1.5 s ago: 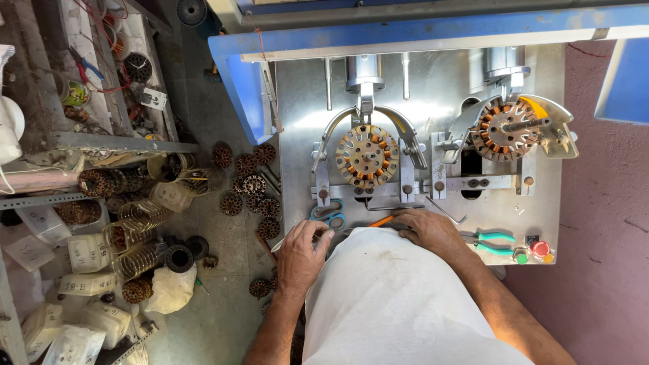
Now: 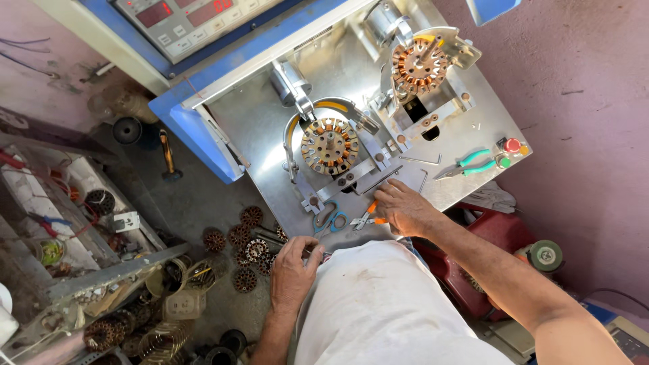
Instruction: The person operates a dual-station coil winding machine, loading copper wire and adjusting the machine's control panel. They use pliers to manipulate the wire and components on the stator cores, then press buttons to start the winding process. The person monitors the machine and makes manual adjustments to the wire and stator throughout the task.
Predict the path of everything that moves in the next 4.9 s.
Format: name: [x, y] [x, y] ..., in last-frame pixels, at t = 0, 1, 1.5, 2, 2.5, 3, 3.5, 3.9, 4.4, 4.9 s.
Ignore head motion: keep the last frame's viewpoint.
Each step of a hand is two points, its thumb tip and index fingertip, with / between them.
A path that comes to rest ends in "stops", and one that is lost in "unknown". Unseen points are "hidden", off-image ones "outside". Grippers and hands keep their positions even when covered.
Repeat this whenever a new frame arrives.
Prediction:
orange-handled cutting pliers: [371, 216] [418, 189] [407, 176] [399, 170] [401, 179] [401, 181] [400, 187] [405, 184] [386, 210] [335, 212]
left hand: [322, 248]/[314, 245] [379, 210]/[371, 213] [414, 178]/[398, 186] [405, 171]/[390, 175] [396, 171]/[387, 176] [395, 173]/[386, 178] [395, 179]/[385, 184] [401, 179]/[390, 181] [388, 207]/[373, 200] [306, 194]/[317, 192]
right hand: [395, 228]/[372, 215] [439, 198]/[431, 196] [438, 182]/[436, 180] [430, 172]/[414, 170] [460, 162]/[455, 167] [496, 165]/[500, 169] [500, 173]/[500, 173] [465, 169]/[469, 166] [394, 241]/[379, 196] [336, 233]/[320, 218]

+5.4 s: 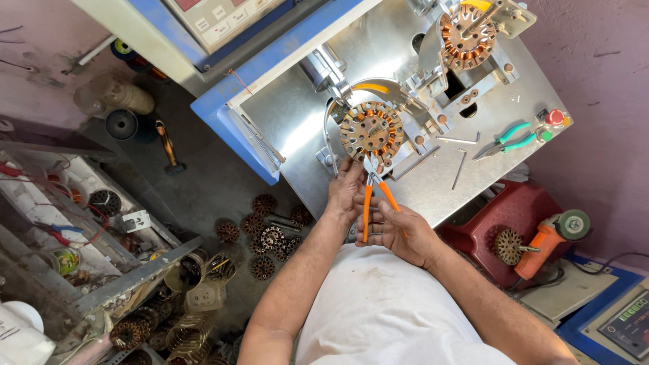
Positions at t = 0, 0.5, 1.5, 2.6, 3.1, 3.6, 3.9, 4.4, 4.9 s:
orange-handled cutting pliers: [374, 189] [378, 188] [376, 186] [425, 223] [405, 204] [404, 199] [406, 199] [412, 197] [412, 197]
left hand: [362, 159]/[363, 148] [363, 155]/[364, 148] [365, 155]/[367, 147] [369, 155]/[371, 144] [354, 160]/[363, 160] [355, 174]/[362, 175] [354, 198]/[361, 200] [371, 205]/[374, 210] [361, 214]/[366, 217]
right hand: [383, 201]/[355, 200] [384, 197]/[358, 198] [380, 192]/[358, 199] [421, 241]/[415, 224] [419, 225]/[419, 189] [410, 223]/[413, 184] [409, 226]/[411, 184] [383, 180]/[378, 167] [375, 177]/[371, 178]

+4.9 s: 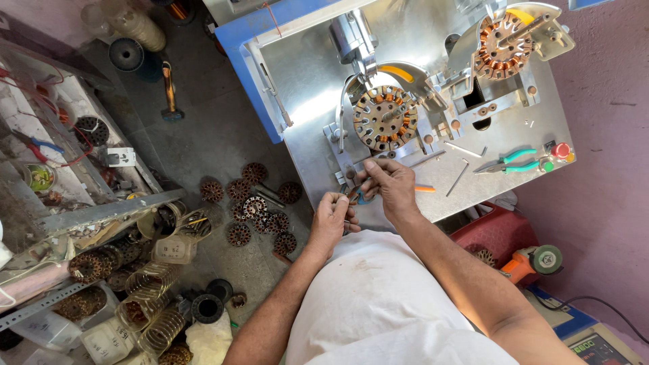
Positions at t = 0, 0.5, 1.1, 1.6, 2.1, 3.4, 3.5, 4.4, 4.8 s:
left hand: [346, 197]/[350, 201] [350, 195]/[353, 200] [354, 187]/[358, 191] [357, 176]/[364, 178] [357, 178]/[362, 180] [347, 224]/[341, 222] [354, 242]/[346, 238] outside outside
right hand: [370, 163]/[365, 164] [362, 157]/[361, 157] [401, 122]/[398, 124] [399, 106]/[398, 110] [386, 102]/[394, 99] [361, 217]/[361, 212] [363, 220]/[371, 226] [392, 244]/[381, 248] [408, 210]/[398, 210]

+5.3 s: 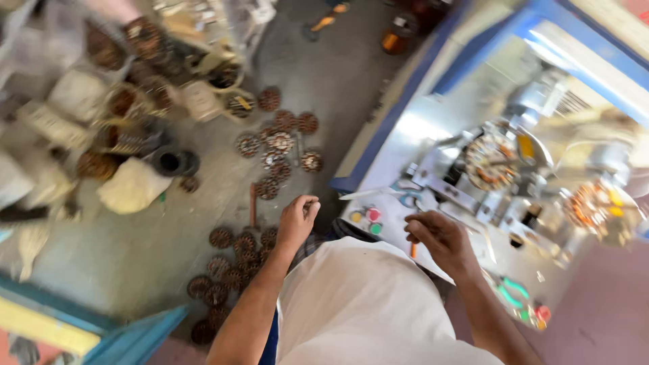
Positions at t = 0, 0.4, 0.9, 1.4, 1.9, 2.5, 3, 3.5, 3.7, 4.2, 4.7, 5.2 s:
left hand: [317, 205]/[313, 201] [388, 182]/[385, 176] [435, 173]/[430, 167] [444, 166]/[438, 160] [456, 170]/[451, 165] [472, 160]/[461, 157] [478, 154]/[465, 153] [489, 149]/[479, 146] [491, 148]/[482, 142] [500, 144]/[494, 137] [510, 143]/[503, 138] [511, 137]/[502, 130]
right hand: [415, 226]/[411, 223] [468, 237]/[466, 230] [518, 232]/[514, 226] [525, 236]/[521, 233] [542, 256]/[535, 255] [514, 292]/[513, 291] [515, 291]/[515, 292] [513, 293]/[515, 294] [514, 295]/[515, 297] [518, 299]/[520, 299] [524, 291]/[528, 293] [534, 284]/[538, 288]

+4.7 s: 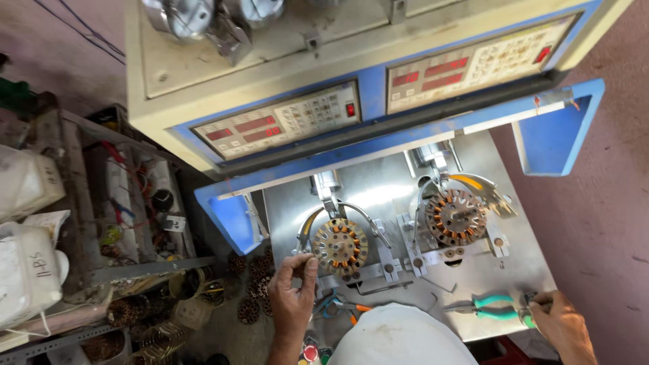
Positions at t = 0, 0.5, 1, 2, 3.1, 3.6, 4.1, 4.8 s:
left hand: [315, 260]/[313, 257] [312, 257]/[309, 252] [318, 258]/[314, 251] [320, 257]/[316, 252] [309, 257]/[306, 254] [328, 226]/[317, 212] [329, 222]/[321, 225] [312, 235]/[311, 231]
right hand: [530, 303]/[539, 298] [527, 290]/[539, 289] [534, 306]/[542, 308] [530, 312]/[536, 311] [440, 263]/[442, 250] [274, 209]/[272, 156] [275, 199]/[275, 150] [278, 198]/[270, 150]

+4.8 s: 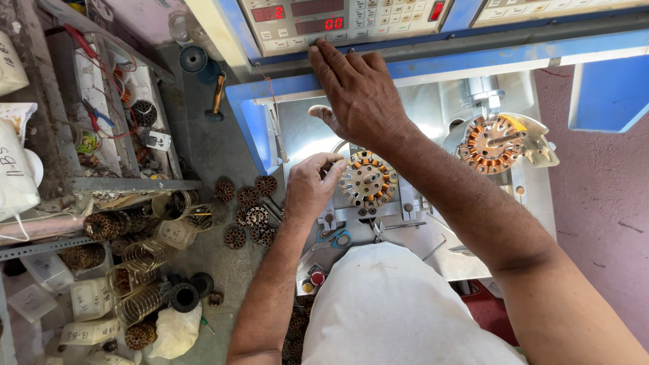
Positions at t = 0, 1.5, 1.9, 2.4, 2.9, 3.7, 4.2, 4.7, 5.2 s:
left hand: [345, 162]/[341, 158] [346, 174]/[338, 170] [345, 174]/[341, 172] [347, 176]/[343, 175] [348, 177]/[343, 176] [352, 189]/[352, 188] [390, 223]/[386, 225] [364, 258]/[359, 257] [335, 283]/[316, 282]
right hand: [313, 115]/[317, 48] [313, 111]/[319, 47] [313, 112]/[318, 49] [313, 112]/[319, 49] [314, 114]/[319, 49] [374, 149]/[375, 138] [392, 195]/[382, 184] [400, 202]/[389, 198] [398, 205]/[388, 201]

